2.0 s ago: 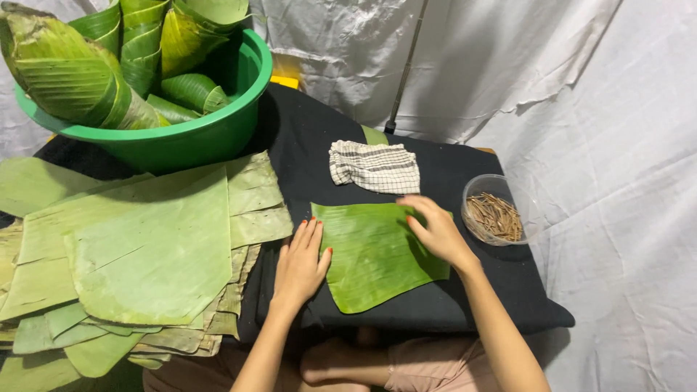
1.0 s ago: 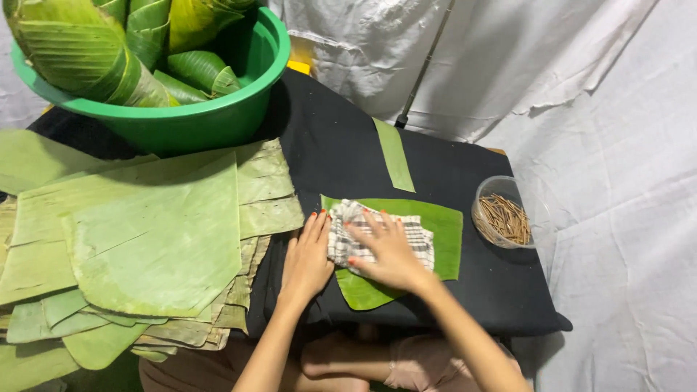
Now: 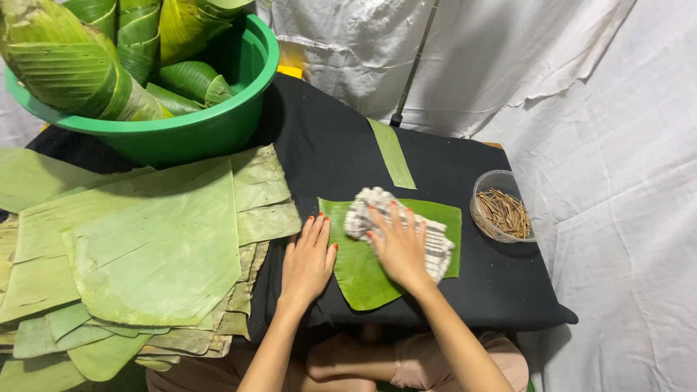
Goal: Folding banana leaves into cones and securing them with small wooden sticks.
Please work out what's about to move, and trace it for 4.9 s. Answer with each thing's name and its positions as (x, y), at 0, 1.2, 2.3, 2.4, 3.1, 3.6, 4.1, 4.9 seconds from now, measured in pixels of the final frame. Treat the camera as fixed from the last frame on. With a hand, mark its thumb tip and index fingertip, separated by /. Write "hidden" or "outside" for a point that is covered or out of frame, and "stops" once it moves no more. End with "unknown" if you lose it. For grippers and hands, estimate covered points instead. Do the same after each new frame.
white checkered cloth: (399, 232) (390, 164) stops
left hand: (334, 246)/(327, 221) (336, 246)/(324, 217) (339, 253)/(325, 219) (344, 251)/(333, 216) (305, 264)/(329, 258) (336, 227)/(320, 251) (340, 217)/(344, 244) (376, 221)/(364, 258)
right hand: (371, 233)/(372, 209) (428, 220)/(429, 208) (435, 249)/(450, 231) (435, 245)/(453, 227) (457, 250)/(447, 236) (430, 284)/(424, 263) (383, 307)/(376, 296) (370, 270)/(389, 225)

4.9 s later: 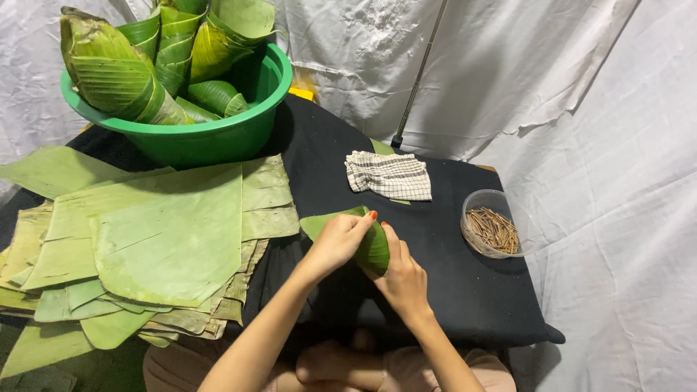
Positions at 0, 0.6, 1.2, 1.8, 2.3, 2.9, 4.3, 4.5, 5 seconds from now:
glossy green banana leaf: (365, 237) (368, 239) (374, 226) (379, 217) (372, 214) (365, 215) (390, 247) (393, 247) (368, 233)
left hand: (371, 215)/(360, 248) (364, 221)/(361, 225) (368, 229)/(365, 232) (367, 221)/(364, 225) (365, 220)/(363, 225) (379, 232)/(369, 226) (349, 335)/(370, 280) (343, 321)/(368, 286) (344, 212)/(345, 191)
right hand: (367, 266)/(385, 224) (358, 271)/(377, 233) (366, 263)/(386, 237) (380, 257)/(395, 234) (393, 258)/(403, 235) (391, 244)/(396, 223) (450, 247)/(453, 233) (454, 248)/(460, 236) (396, 261)/(384, 246)

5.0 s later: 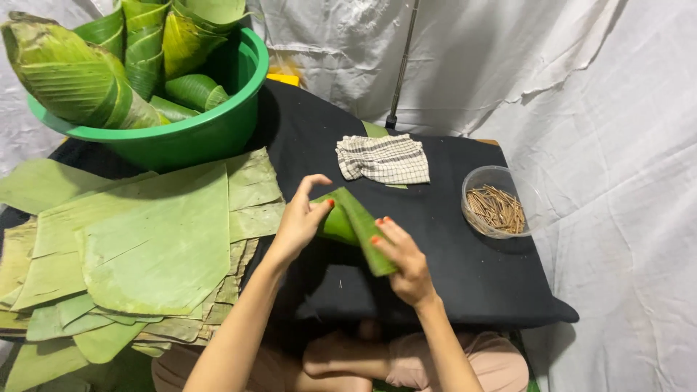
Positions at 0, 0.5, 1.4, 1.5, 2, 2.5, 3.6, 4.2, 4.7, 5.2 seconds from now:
glossy green banana leaf: (354, 225) (360, 243) (377, 235) (378, 232) (370, 222) (373, 217) (345, 213) (411, 176) (429, 182) (431, 186)
left hand: (328, 204)/(328, 182) (345, 219)/(342, 192) (369, 219)/(365, 228) (373, 218)/(368, 227) (357, 205)/(357, 215) (363, 226)/(360, 233) (357, 230)/(342, 211) (432, 197)/(411, 178) (445, 202)/(428, 184) (444, 206)/(429, 188)
right hand: (385, 253)/(369, 239) (364, 285)/(367, 221) (370, 266)/(382, 217) (374, 262)/(385, 218) (368, 258)/(381, 221) (367, 264)/(376, 235) (398, 236)/(396, 223) (491, 200)/(488, 193) (509, 196)/(506, 199) (503, 206)/(503, 206)

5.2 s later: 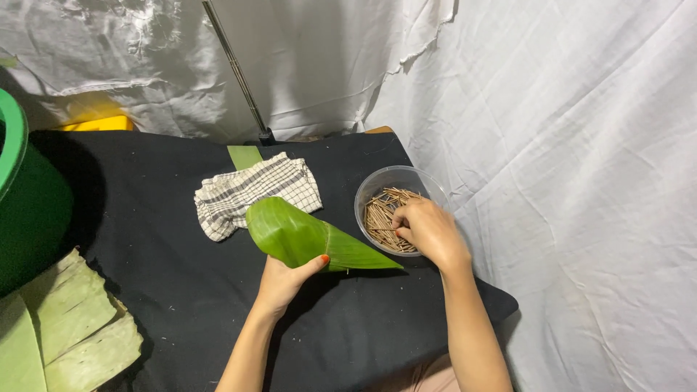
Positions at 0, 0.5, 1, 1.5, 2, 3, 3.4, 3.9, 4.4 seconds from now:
glossy green banana leaf: (310, 238) (312, 240) (315, 240) (314, 240) (316, 240) (196, 288) (189, 303) stops
small wooden stick: hidden hidden hidden hidden hidden (240, 308) (227, 317) stops
left hand: (330, 262)/(311, 238) (331, 263)/(315, 240) (331, 265)/(314, 241) (331, 264)/(314, 242) (332, 264)/(316, 241) (224, 314)/(205, 285) (227, 321)/(210, 291) (228, 323)/(214, 297) (230, 320)/(215, 296)
right hand: (402, 233)/(401, 234) (405, 228)/(407, 230) (405, 222)/(399, 218) (408, 216)/(401, 218) (404, 223)/(406, 229) (247, 311)/(246, 306) (235, 322)/(236, 318) (237, 314)/(238, 308) (238, 319)/(241, 319)

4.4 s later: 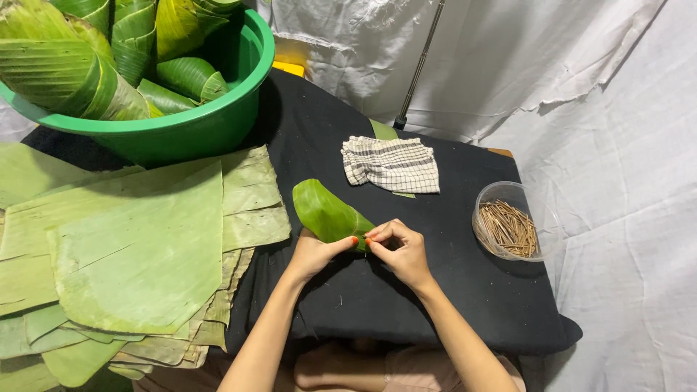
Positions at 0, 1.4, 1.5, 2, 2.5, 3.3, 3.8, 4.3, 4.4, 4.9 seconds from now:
glossy green banana leaf: (333, 218) (339, 218) (338, 218) (337, 218) (339, 217) (341, 208) (348, 202) (348, 207) stops
left hand: (357, 243)/(346, 222) (362, 241)/(348, 220) (361, 242)/(348, 221) (361, 243)/(349, 220) (354, 235)/(344, 219) (326, 214)/(328, 217) (329, 212)/(303, 193) (318, 206)/(297, 195) (317, 207)/(299, 197) (321, 210)/(297, 198)
right hand: (368, 243)/(373, 243) (374, 231)/(369, 233) (372, 230)/(368, 233) (369, 236)/(365, 237) (371, 237)/(369, 233) (388, 230)/(387, 210) (400, 223)/(404, 203) (396, 231)/(400, 214) (393, 232)/(398, 215) (390, 235)/(389, 231)

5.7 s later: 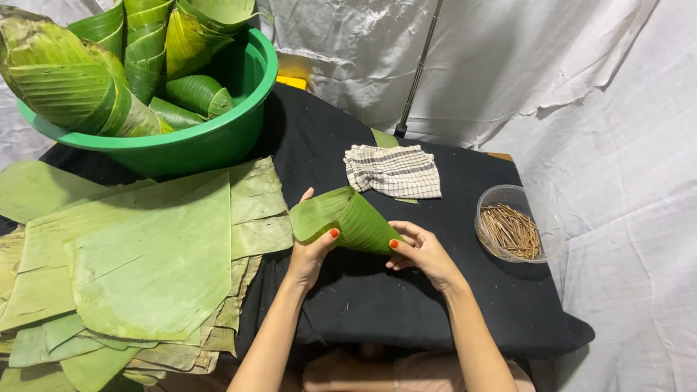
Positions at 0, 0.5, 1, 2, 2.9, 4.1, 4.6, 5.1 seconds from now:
glossy green banana leaf: (351, 222) (350, 215) (339, 215) (343, 208) (340, 218) (377, 233) (378, 232) (368, 234)
small wooden stick: hidden hidden (356, 214) hidden hidden hidden (388, 219) (383, 234)
left hand: (340, 230)/(309, 192) (343, 229)/(310, 195) (337, 227)/(311, 198) (338, 228)/(318, 204) (334, 224)/(315, 195) (332, 231)/(333, 218) (321, 230)/(334, 220) (330, 231)/(330, 213)
right hand: (391, 243)/(388, 225) (390, 246)/(390, 222) (390, 249)/(385, 238) (392, 240)/(392, 219) (389, 245)/(383, 231) (426, 221)/(436, 203) (430, 224)/(442, 205) (431, 228)/(445, 218)

